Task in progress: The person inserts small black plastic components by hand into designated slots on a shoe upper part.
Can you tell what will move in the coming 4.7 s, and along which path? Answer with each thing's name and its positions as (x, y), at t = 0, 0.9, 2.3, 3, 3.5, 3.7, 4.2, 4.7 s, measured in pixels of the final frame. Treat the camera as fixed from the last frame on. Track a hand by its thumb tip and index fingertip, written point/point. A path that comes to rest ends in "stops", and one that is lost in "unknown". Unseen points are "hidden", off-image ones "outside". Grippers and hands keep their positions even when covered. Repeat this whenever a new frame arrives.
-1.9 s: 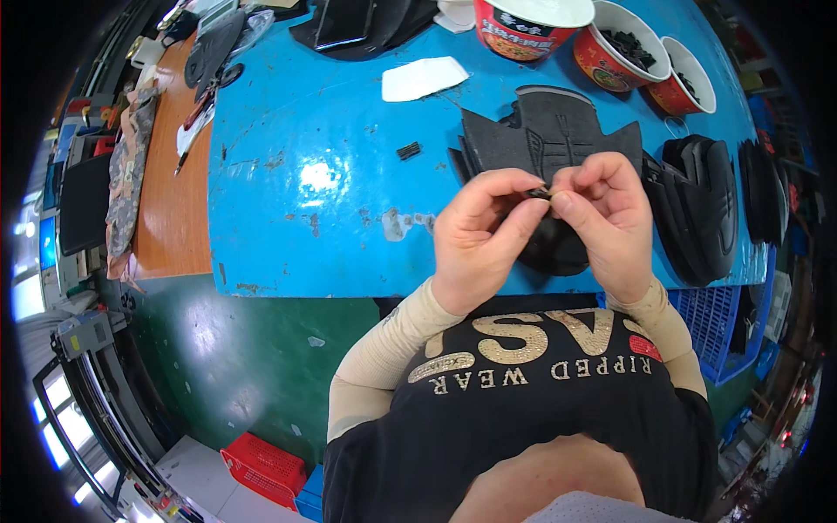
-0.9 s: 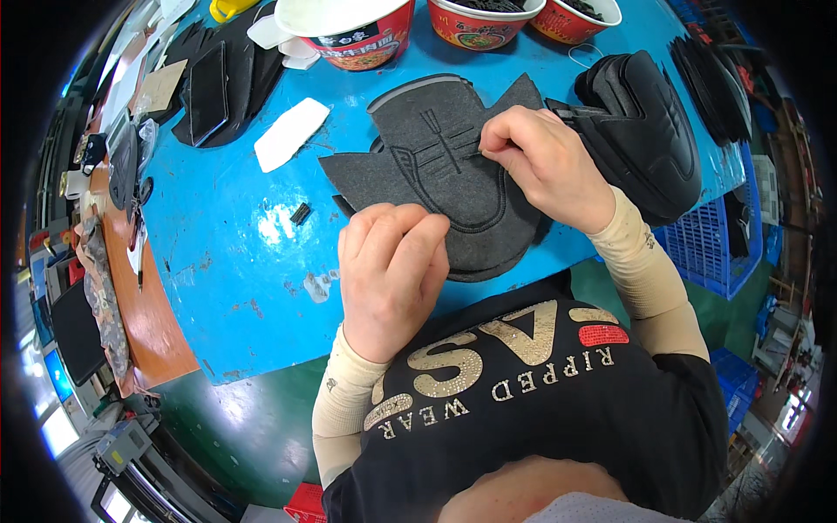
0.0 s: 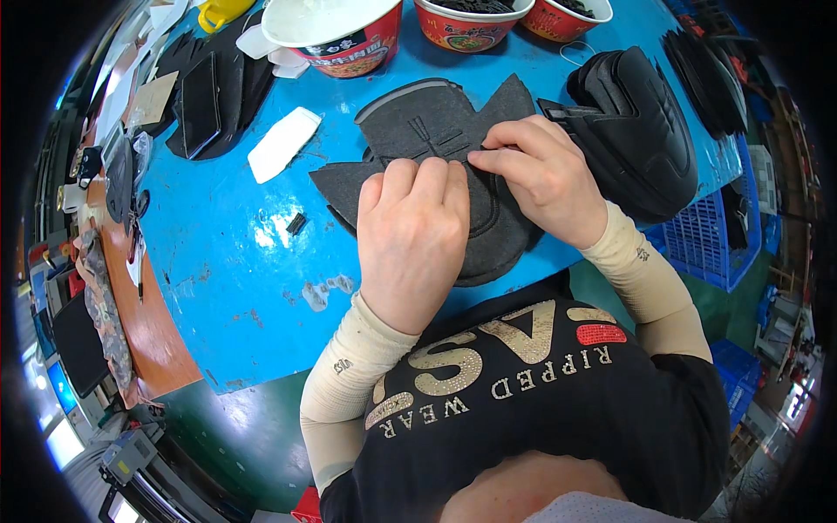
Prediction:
black shoe upper: (432, 146) (432, 146) (432, 146) (432, 146) (434, 173) (428, 174) (640, 110) (635, 126)
bunch of small black plastic strips: hidden (451, 265) hidden hidden (373, 249) (372, 252) (355, 248) (454, 223)
left hand: (447, 203)/(454, 168) (455, 273)/(450, 257) (421, 220)/(424, 183) (445, 203)/(452, 167) (381, 251)/(379, 234) (379, 251)/(379, 235) (361, 258)/(344, 233) (443, 237)/(440, 201)
right hand: (498, 165)/(487, 157) (469, 263)/(470, 257) (467, 186)/(447, 177) (510, 173)/(537, 127) (492, 169)/(519, 134) (481, 168)/(516, 131) (711, 160)/(728, 147) (556, 196)/(565, 175)

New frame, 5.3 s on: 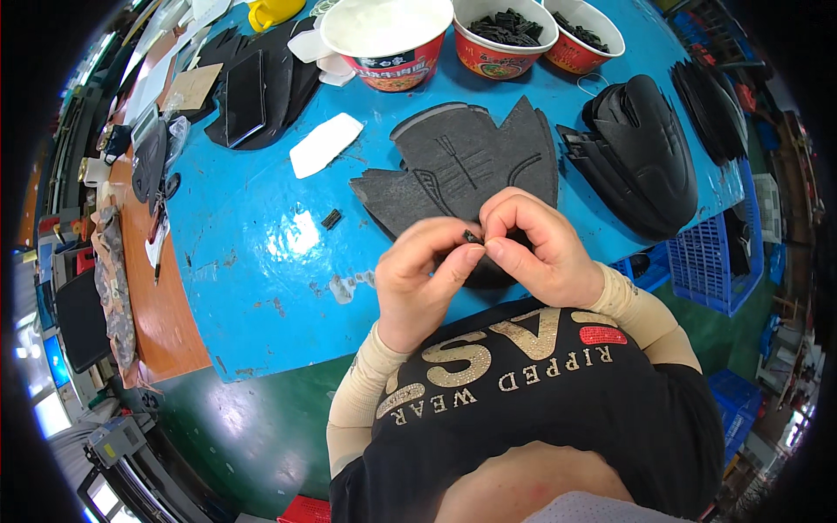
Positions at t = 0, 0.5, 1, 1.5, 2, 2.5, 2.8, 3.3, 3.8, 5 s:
bunch of small black plastic strips: (472, 238) hidden hidden hidden (478, 241) (485, 263) (474, 255) (450, 228) hidden hidden
left hand: (474, 253)/(470, 231) (446, 240)/(455, 219) (470, 224)/(479, 199) (474, 215)/(481, 181) (478, 258)/(472, 233) (487, 274)/(490, 249) (473, 265)/(475, 244) (456, 241)/(445, 217) (431, 239)/(433, 228) (435, 229)/(447, 194)
right hand: (486, 248)/(492, 239) (508, 177)/(510, 167) (499, 176)/(503, 168) (512, 184)/(501, 171) (493, 254)/(497, 242) (498, 271)/(501, 261) (493, 252)/(501, 244) (489, 208)/(490, 210) (485, 187)/(486, 178) (515, 190)/(509, 178)

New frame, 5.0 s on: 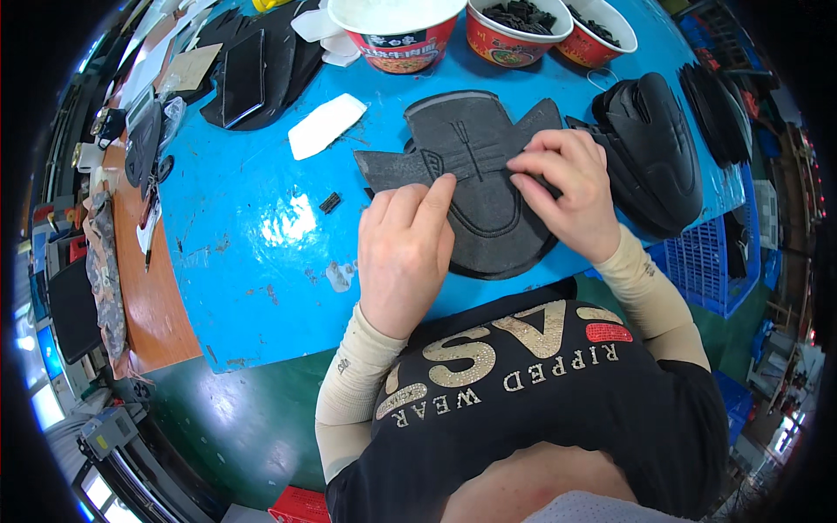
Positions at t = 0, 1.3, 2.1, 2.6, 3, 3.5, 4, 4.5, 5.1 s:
bunch of small black plastic strips: (330, 203) (373, 193) (385, 197) (474, 210) (497, 237) (495, 230) (493, 224) (492, 217) (482, 202)
left hand: (438, 216)/(452, 180) (370, 212)/(361, 185) (374, 203)/(361, 183) (474, 227)/(450, 203) (491, 247)/(490, 225) (447, 209)/(460, 187) (472, 189)/(482, 161) (489, 234)/(486, 208) (449, 215)/(456, 195)
right hand: (521, 179)/(516, 166) (551, 150)/(546, 144) (523, 174)/(522, 160) (489, 219)/(492, 207) (506, 243)/(508, 238) (505, 159)/(512, 152) (515, 167)/(511, 156) (504, 225)/(504, 216) (512, 150)/(517, 144)

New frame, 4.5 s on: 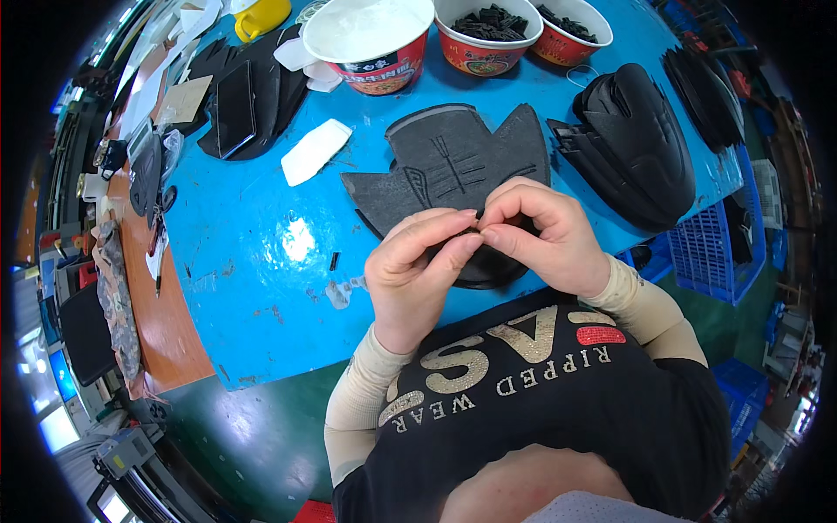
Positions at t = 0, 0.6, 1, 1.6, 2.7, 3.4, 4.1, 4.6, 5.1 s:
bunch of small black plastic strips: (475, 229) (465, 215) (460, 207) hidden hidden hidden hidden hidden hidden
left hand: (475, 245)/(469, 220) (437, 229)/(441, 210) (462, 214)/(453, 198) (436, 227)/(437, 217) (462, 207)/(465, 188) (458, 242)/(462, 225) (406, 227)/(399, 215) (431, 206)/(436, 176) (432, 213)/(432, 177)
right hand: (489, 235)/(489, 226) (493, 159)/(498, 153) (481, 192)/(487, 184) (488, 157)/(494, 151) (499, 178)/(485, 161) (493, 233)/(499, 226) (461, 168)/(463, 164) (459, 170)/(463, 162) (480, 178)/(460, 170)

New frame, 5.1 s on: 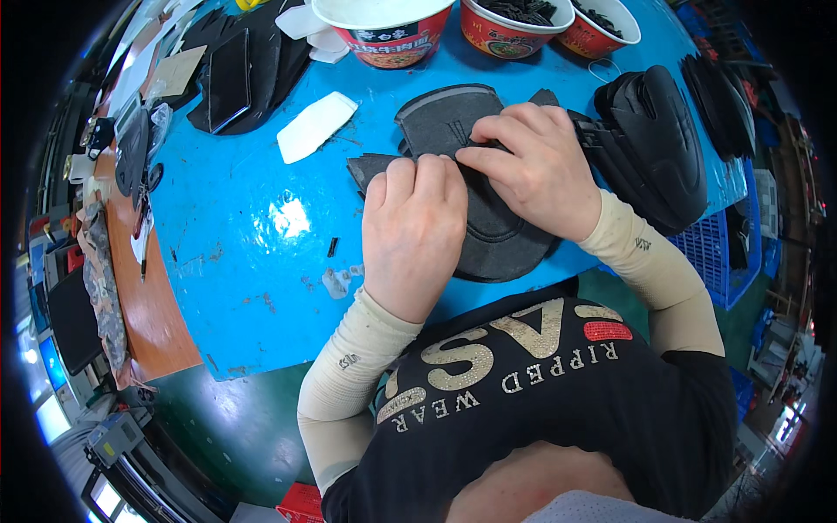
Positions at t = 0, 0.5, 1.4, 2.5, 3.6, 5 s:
black shoe upper: (473, 180) (473, 180) (473, 180) (473, 180) (741, 149) (652, 144)
left hand: (441, 199)/(442, 161) (470, 253)/(462, 229) (423, 221)/(420, 207) (434, 208)/(442, 174) (403, 249)/(403, 226) (453, 241)/(449, 215)
right hand: (493, 166)/(473, 156) (476, 257)/(485, 239) (486, 166)/(492, 156) (491, 180)/(477, 169) (778, 200)/(794, 197) (503, 216)/(506, 214)

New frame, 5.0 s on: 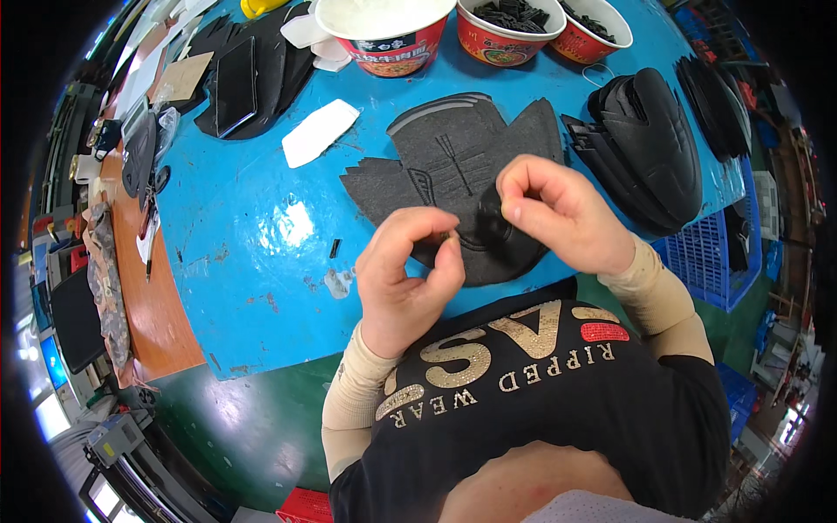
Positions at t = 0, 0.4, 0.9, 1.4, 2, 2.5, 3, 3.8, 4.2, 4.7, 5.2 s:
bunch of small black plastic strips: (449, 234) (461, 227) hidden hidden hidden hidden (477, 231) hidden hidden (426, 203) (467, 239)
left hand: (453, 242)/(449, 216) (471, 236)/(466, 220) (444, 232)/(452, 222) (452, 213)/(458, 194) (471, 208)/(474, 191) (467, 209)/(472, 193) (472, 239)/(471, 223) (430, 209)/(434, 182) (438, 211)/(441, 174) (428, 214)/(425, 187) (475, 249)/(466, 223)
right hand: (501, 217)/(505, 215) (479, 228)/(484, 221) (496, 162)/(503, 153) (497, 157)/(500, 148) (496, 161)/(493, 148) (507, 169)/(496, 160) (487, 233)/(490, 224) (464, 167)/(469, 160) (479, 172)/(471, 160) (501, 177)/(494, 166) (489, 247)/(492, 239)

